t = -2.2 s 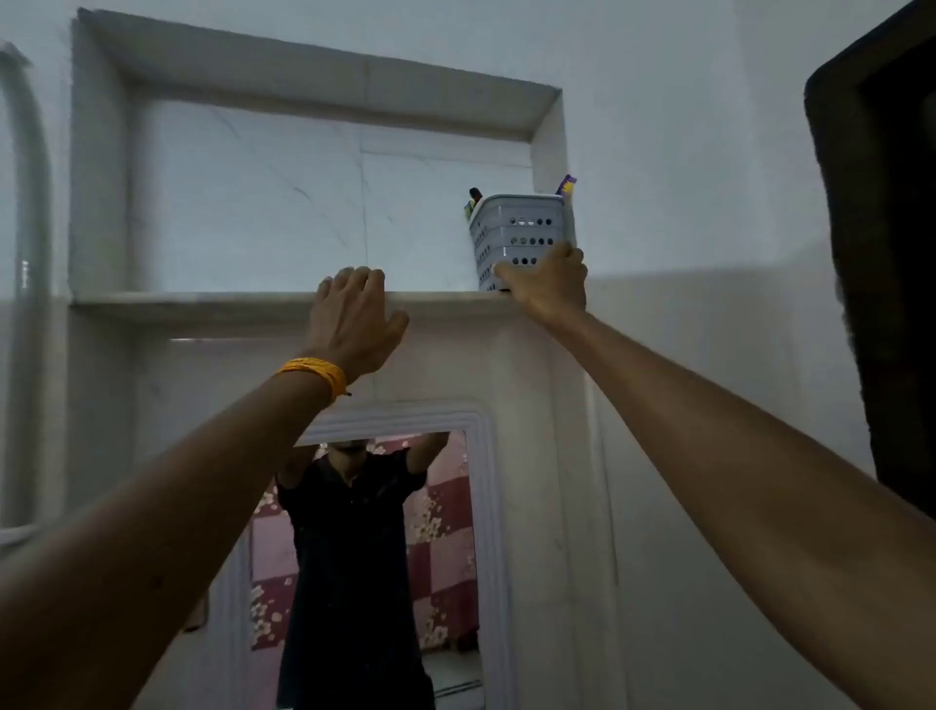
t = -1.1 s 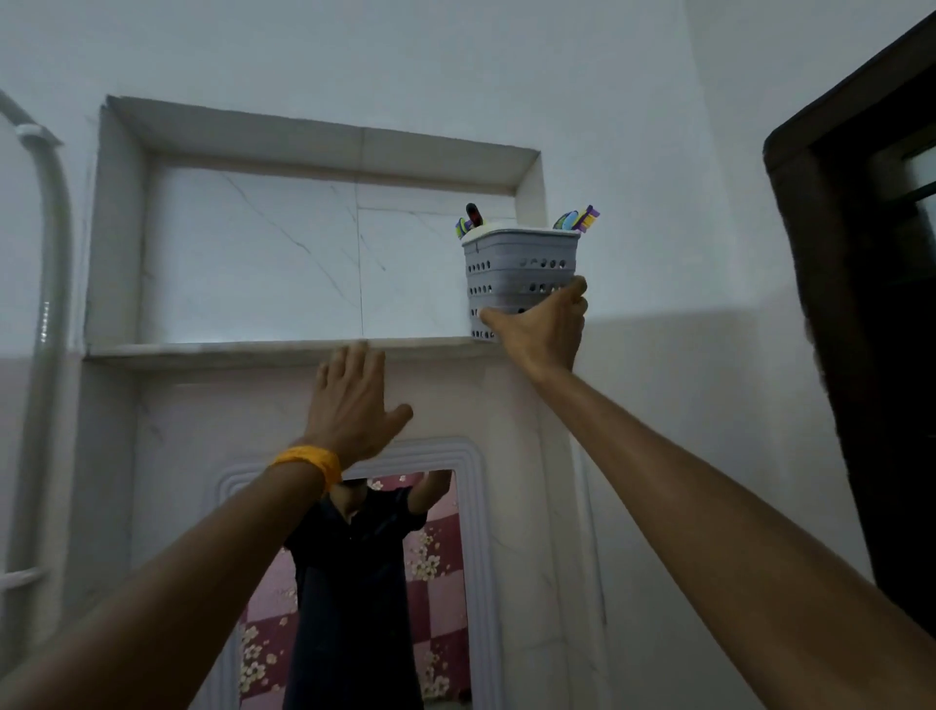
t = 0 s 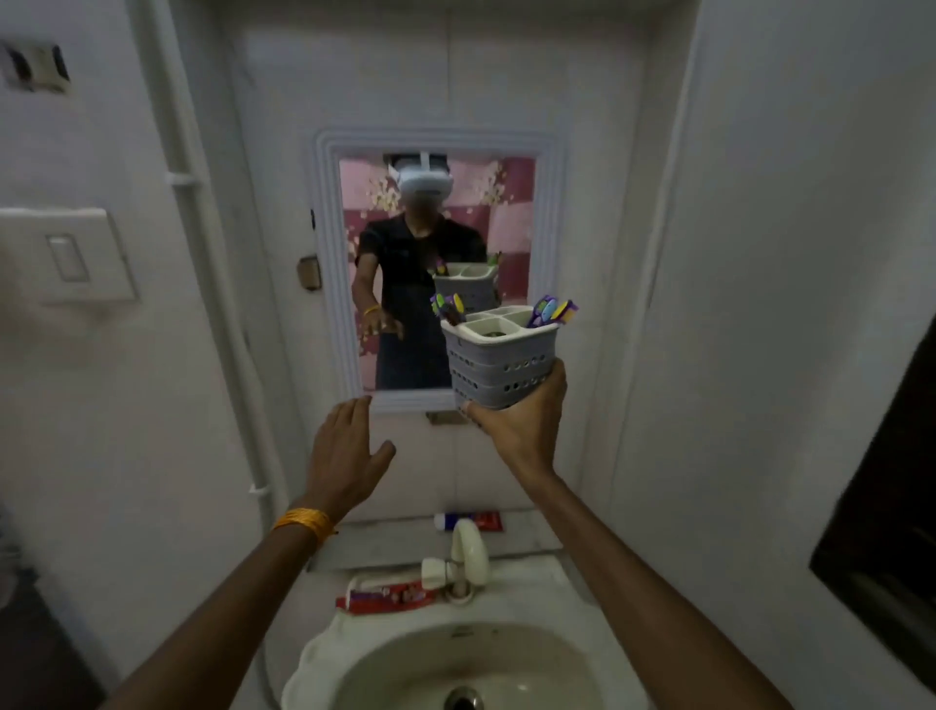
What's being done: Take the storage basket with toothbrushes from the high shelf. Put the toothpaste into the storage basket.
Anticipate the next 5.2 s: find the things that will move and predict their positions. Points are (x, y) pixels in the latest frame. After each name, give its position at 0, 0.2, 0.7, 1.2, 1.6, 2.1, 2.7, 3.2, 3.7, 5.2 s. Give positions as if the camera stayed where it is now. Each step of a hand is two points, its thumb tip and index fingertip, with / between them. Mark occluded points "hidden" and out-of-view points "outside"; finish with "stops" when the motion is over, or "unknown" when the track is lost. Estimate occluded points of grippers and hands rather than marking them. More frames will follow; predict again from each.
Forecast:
gray toothbrush basket: (500, 356) (507, 420) (519, 533) (516, 553) (521, 553) (521, 551) (522, 552) (524, 551) (522, 555) (518, 547)
red toothpaste tube: (389, 597) (389, 597) (389, 597) (393, 593) (381, 555) (475, 481) (505, 487) (507, 517) (503, 527) (502, 494)
left hand: (391, 441)/(363, 398) (382, 513)/(363, 470) (367, 613)/(364, 577) (373, 614)/(364, 591) (363, 575)/(359, 550) (458, 489)/(458, 459) (492, 487)/(503, 462) (503, 519)/(507, 506) (505, 531)/(502, 530) (482, 478)/(477, 479)
right hand: (460, 406)/(543, 360) (469, 466)/(544, 427) (481, 575)/(546, 544) (479, 583)/(540, 556) (481, 587)/(542, 561) (481, 578)/(539, 559) (482, 574)/(537, 561) (482, 576)/(545, 561) (480, 578)/(543, 564) (480, 577)/(545, 555)

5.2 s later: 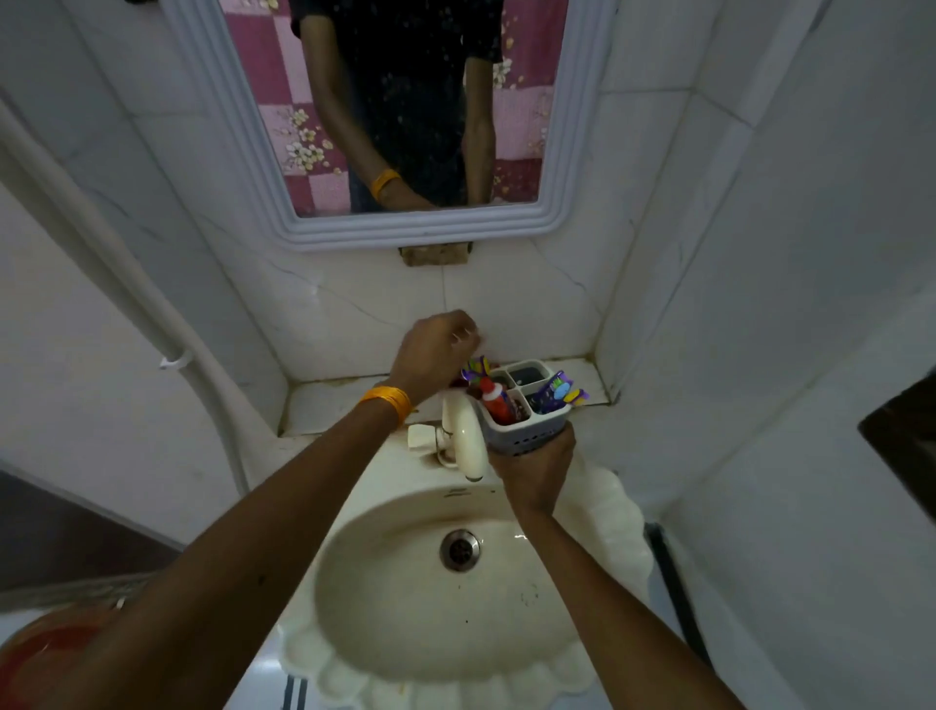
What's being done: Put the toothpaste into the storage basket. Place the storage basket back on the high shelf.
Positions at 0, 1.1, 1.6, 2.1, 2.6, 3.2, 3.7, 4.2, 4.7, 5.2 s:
gray toothbrush basket: (524, 410) (525, 411) (522, 415) (520, 416) (522, 418) (527, 416) (550, 381) (672, 167) hidden hidden
purple and red toothpaste tube with white cap: (464, 375) (410, 343) (501, 308) (527, 339) (538, 362) (563, 357) (563, 357) (563, 357) (563, 357) hidden
left hand: (480, 336)/(473, 335) (402, 335)/(405, 314) (481, 300)/(493, 272) (505, 331)/(519, 309) (524, 368)/(524, 353) (535, 363)/(526, 354) (477, 277)/(465, 262) outside unknown
right hand: (477, 445)/(555, 418) (480, 441)/(555, 418) (479, 447)/(554, 420) (477, 447)/(552, 419) (480, 447)/(555, 422) (483, 442)/(557, 419) (502, 421)/(574, 392) (562, 215)/(715, 178) unknown

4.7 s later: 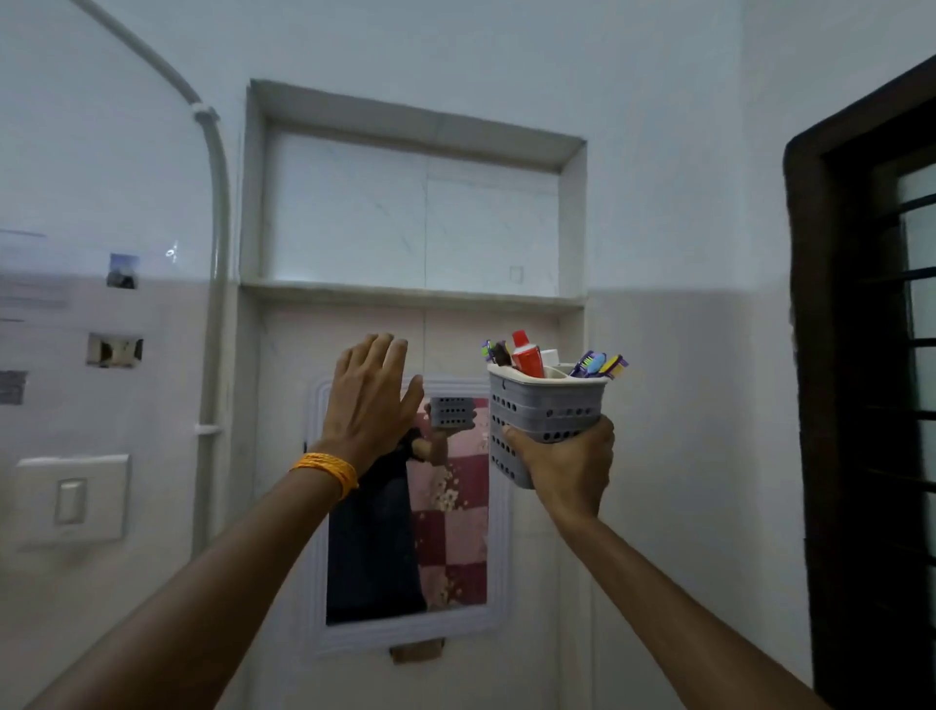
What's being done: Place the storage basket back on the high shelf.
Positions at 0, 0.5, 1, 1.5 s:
gray toothbrush basket: (544, 419) (556, 309) (550, 246) (541, 255)
left hand: (415, 378)/(398, 354) (448, 301)/(430, 282) (464, 291)/(431, 307) (466, 293)/(433, 306)
right hand: (501, 427)/(582, 414) (521, 315)/(592, 311) (525, 246)/(583, 247) (511, 256)/(572, 258)

